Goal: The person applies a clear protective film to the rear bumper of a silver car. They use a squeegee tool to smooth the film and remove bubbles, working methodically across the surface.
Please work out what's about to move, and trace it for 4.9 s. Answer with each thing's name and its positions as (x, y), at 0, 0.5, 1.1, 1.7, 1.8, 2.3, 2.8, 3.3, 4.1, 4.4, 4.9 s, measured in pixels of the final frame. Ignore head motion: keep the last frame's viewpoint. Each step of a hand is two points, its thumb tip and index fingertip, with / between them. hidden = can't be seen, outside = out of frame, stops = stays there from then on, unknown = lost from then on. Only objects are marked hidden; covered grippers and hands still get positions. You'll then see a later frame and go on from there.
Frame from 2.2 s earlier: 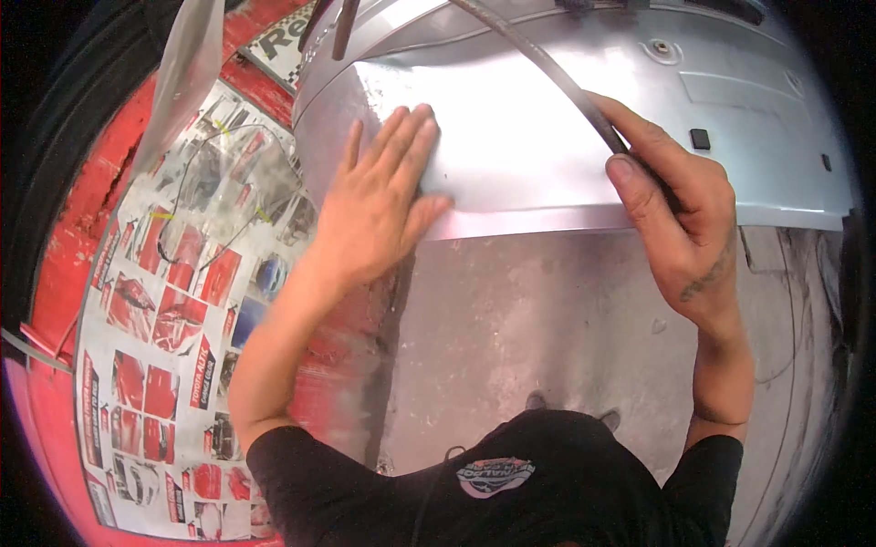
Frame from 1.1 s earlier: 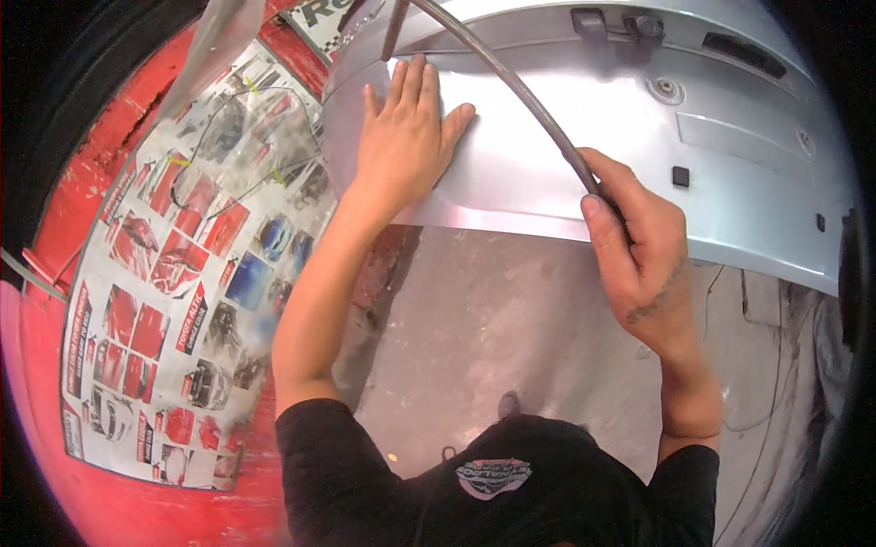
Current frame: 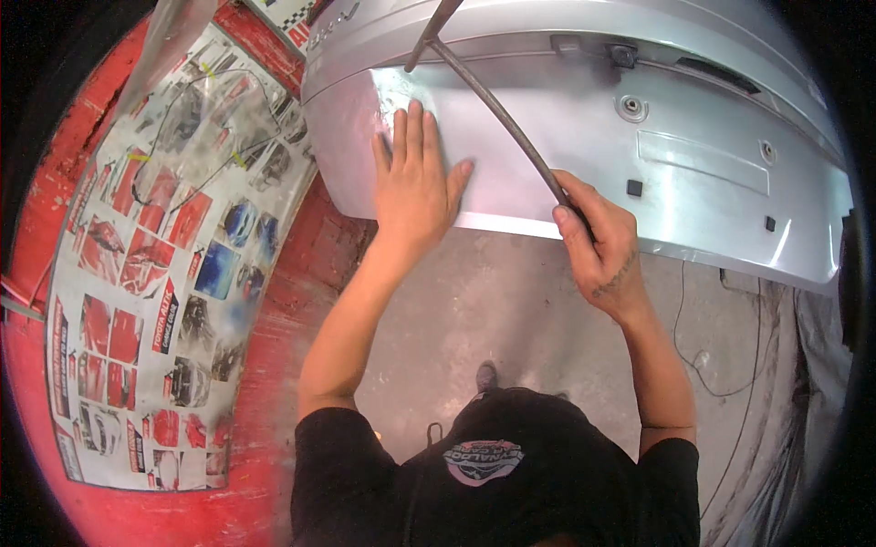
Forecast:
T-shaped metal body hammer: (493, 105) (488, 108) (475, 119) (455, 129) (462, 122) (470, 102) (466, 126) (459, 93) (470, 135) (475, 119) (471, 119)
left hand: (462, 166)/(422, 116) (461, 186)/(421, 134) (459, 181)/(432, 136) stops
right hand: (563, 213)/(556, 176) (560, 212)/(553, 175) (542, 240)/(527, 184) (530, 234)/(512, 172) (531, 232)/(510, 168) (535, 238)/(515, 171) (540, 238)/(518, 174) (529, 231)/(508, 157) (544, 246)/(519, 178) (547, 252)/(525, 184) (542, 241)/(523, 170)

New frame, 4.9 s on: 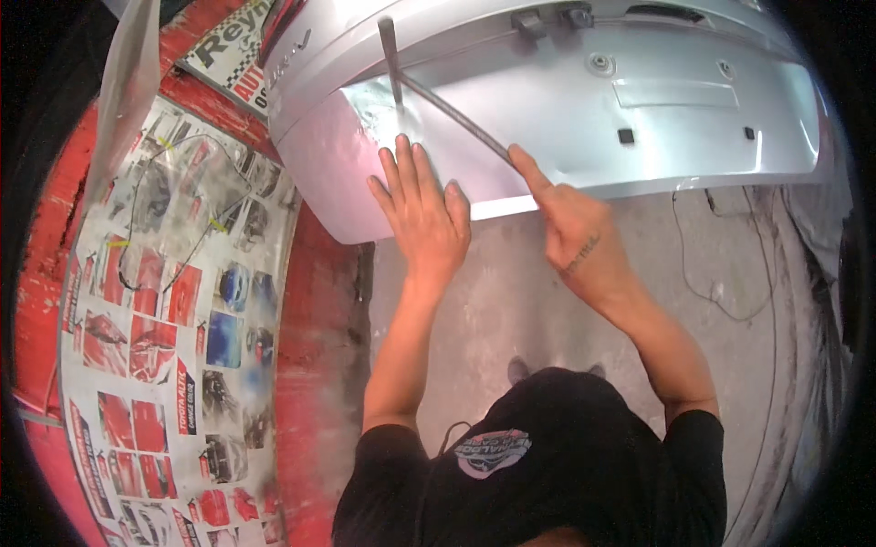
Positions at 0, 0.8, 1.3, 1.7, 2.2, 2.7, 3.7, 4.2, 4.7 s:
T-shaped metal body hammer: (453, 114) (475, 73) (473, 91) (458, 92) (479, 72) (494, 73) outside outside outside
right hand: (550, 214)/(517, 149) (569, 159)/(542, 111) (567, 169)/(541, 122) (557, 173)/(534, 126) (567, 160)/(543, 119) (576, 156)/(549, 119) (636, 126)/(621, 91) (648, 116)/(627, 81) (641, 105)/(619, 69)

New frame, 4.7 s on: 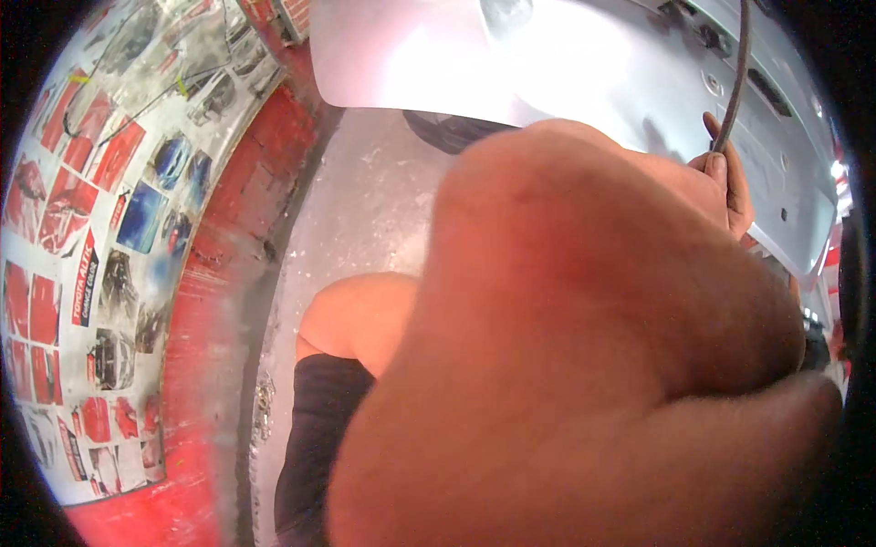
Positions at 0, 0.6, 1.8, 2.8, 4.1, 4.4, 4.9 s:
T-shaped metal body hammer: (742, 62) (739, 63) (768, 103) (787, 117) (823, 163) (824, 181) (824, 205)
left hand: (726, 517)/(749, 463) (614, 236)/(611, 214) (420, 20)/outside (544, 102)/(558, 57) (697, 287)/(749, 273) (615, 80)/(619, 10) outside
right hand: (716, 153)/(707, 119) (711, 161)/(700, 126) (721, 178)/(714, 143) (740, 177)/(727, 144) (772, 205)/(764, 170) (768, 211)/(764, 179) (773, 224)/(770, 192)

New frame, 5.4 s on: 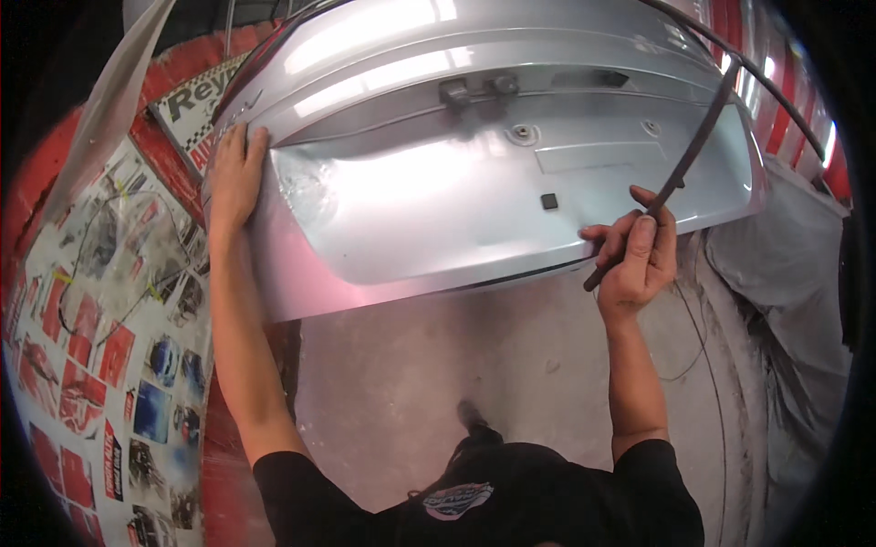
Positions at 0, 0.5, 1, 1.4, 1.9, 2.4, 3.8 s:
T-shaped metal body hammer: (702, 133) (648, 104) (615, 98) (619, 101) (691, 139) (706, 169) (682, 163)
left hand: (263, 132)/(243, 120) (316, 121)/(305, 78) (309, 126)/(299, 83) (298, 131)/(278, 92) (314, 136)/(288, 96) (251, 168)/(236, 151) (324, 206)/(296, 172)
right hand: (647, 217)/(632, 186) (614, 211)/(606, 181) (605, 215)/(600, 180) (601, 215)/(603, 184) (626, 232)/(616, 199) (643, 242)/(631, 215) (635, 239)/(619, 216)

